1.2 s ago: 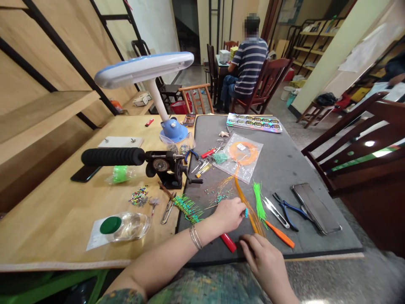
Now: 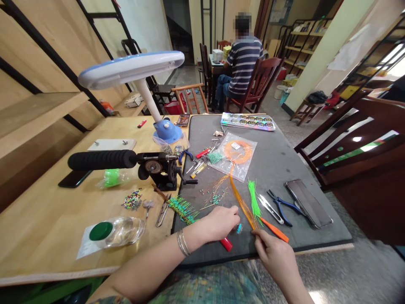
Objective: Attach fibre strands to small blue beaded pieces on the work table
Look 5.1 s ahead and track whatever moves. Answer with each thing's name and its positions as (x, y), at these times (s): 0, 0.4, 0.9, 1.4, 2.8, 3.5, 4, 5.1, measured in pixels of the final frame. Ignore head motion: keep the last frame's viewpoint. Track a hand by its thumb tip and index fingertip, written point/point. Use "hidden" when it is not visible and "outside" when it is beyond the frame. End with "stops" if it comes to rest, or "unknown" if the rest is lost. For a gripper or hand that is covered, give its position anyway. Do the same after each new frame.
small blue beaded piece: (239, 228) (231, 202) (226, 199) (241, 237) (229, 201) (229, 203) (231, 215) (227, 207)
left hand: (231, 225)/(232, 227) (236, 209)/(234, 212) (237, 206)/(234, 209) (236, 239)/(236, 236) (240, 205)/(236, 210) (240, 206)/(236, 211) (237, 221)/(235, 225) (242, 214)/(236, 219)
right hand: (257, 236)/(252, 234) (276, 228)/(270, 223) (245, 217)/(241, 215) (255, 224)/(251, 223) (241, 205)/(236, 204) (241, 199)/(239, 203) (262, 207)/(260, 210) (263, 193)/(262, 200)

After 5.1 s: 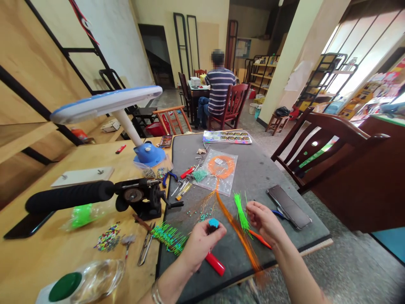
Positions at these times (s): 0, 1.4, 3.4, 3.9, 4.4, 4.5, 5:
small blue beaded piece: (213, 225) (201, 218) hidden hidden (213, 236) (215, 235) (210, 232)
red lighter: (215, 263) (211, 260) (241, 234) (242, 235) (240, 236) (239, 235) (229, 230)
single green fibre strand: (246, 199) (211, 211) (219, 224) (218, 224) (218, 221) (219, 222) (214, 216)
left hand: (228, 228)/(223, 235) (215, 220)/(209, 228) unknown
right hand: (245, 203)/(246, 210) (208, 270)/(210, 259) (225, 230)/(223, 236) (224, 231)/(223, 235) (223, 231)/(223, 237) (223, 230)/(224, 237) (220, 226)/(222, 232)

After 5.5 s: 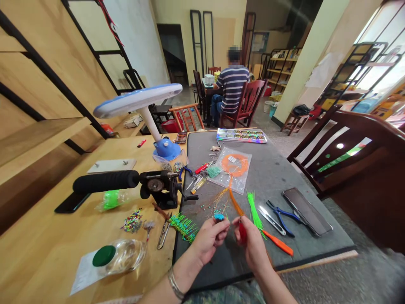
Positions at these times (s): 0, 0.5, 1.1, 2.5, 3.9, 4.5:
red lighter: (242, 231) (234, 229) stops
left hand: (231, 221)/(226, 226) (229, 212)/(225, 219) stops
right hand: (242, 216)/(233, 224) (234, 212)/(229, 233) (234, 213)/(228, 230) stops

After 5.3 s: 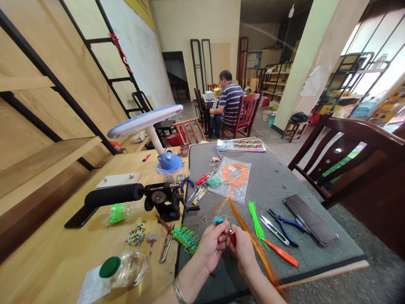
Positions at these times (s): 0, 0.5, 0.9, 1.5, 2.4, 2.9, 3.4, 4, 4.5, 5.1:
small blue beaded piece: (218, 220) (218, 221) (218, 221) (218, 221) (218, 220) (218, 221) (218, 221) (220, 222) (201, 218) (230, 256)
red lighter: (233, 238) (232, 238) (232, 239) (233, 239) (232, 238) (233, 238) (249, 231) (262, 200) (267, 205) (267, 205)
single green fibre strand: (226, 216) (226, 216) (226, 217) (226, 217) (226, 217) (227, 216) (225, 216) (225, 214) (205, 212) (235, 242)
left hand: (228, 222)/(226, 229) (229, 221)/(226, 230) (229, 222)/(226, 229) (229, 222)/(226, 229) (229, 222)/(226, 229) (229, 222)/(226, 229) (227, 221)/(224, 227) (228, 224)/(226, 227) (211, 219)/(210, 225) (242, 266)/(239, 273)
right hand: (232, 223)/(228, 239) (232, 223)/(227, 239) (232, 223)/(228, 242) (232, 223)/(228, 240) (232, 223)/(226, 239) (232, 223)/(228, 239) (251, 217)/(240, 224) (263, 200)/(265, 201) (242, 236)/(238, 237) (262, 298)/(259, 293)

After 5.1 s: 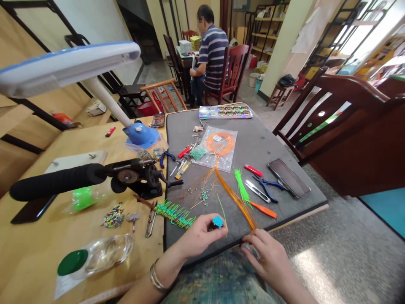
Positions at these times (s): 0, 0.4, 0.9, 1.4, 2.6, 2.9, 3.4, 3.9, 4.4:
small blue beaded piece: (217, 223) (229, 232) (231, 225) (213, 204) (207, 204) (204, 202) (204, 202) (205, 199) (203, 198)
single green fibre strand: (222, 209) (236, 218) (239, 217) (218, 198) (211, 196) (209, 194) (208, 194) (209, 192) (210, 190)
left hand: (229, 230)/(226, 235) (237, 239)/(237, 245) (237, 233)/(236, 239) (224, 208)/(223, 210) (220, 206)/(217, 209) (215, 204)/(216, 206) (216, 204)/(218, 203) (216, 201)/(216, 205) (212, 199)/(213, 205)
right hand: (246, 247)/(244, 243) (247, 252)/(248, 249) (244, 229)/(242, 232) (231, 210)/(229, 208) (226, 199)/(226, 203) (220, 201)/(221, 200) (218, 202)/(219, 197) (214, 205)/(218, 209) (214, 207)/(216, 213)

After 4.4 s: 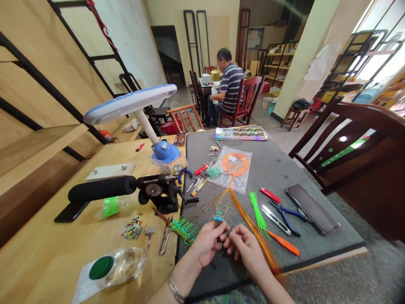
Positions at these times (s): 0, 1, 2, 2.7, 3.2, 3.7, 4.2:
single green fibre strand: (225, 212) (226, 211) (226, 211) (225, 211) (225, 211) (225, 212) (219, 206)

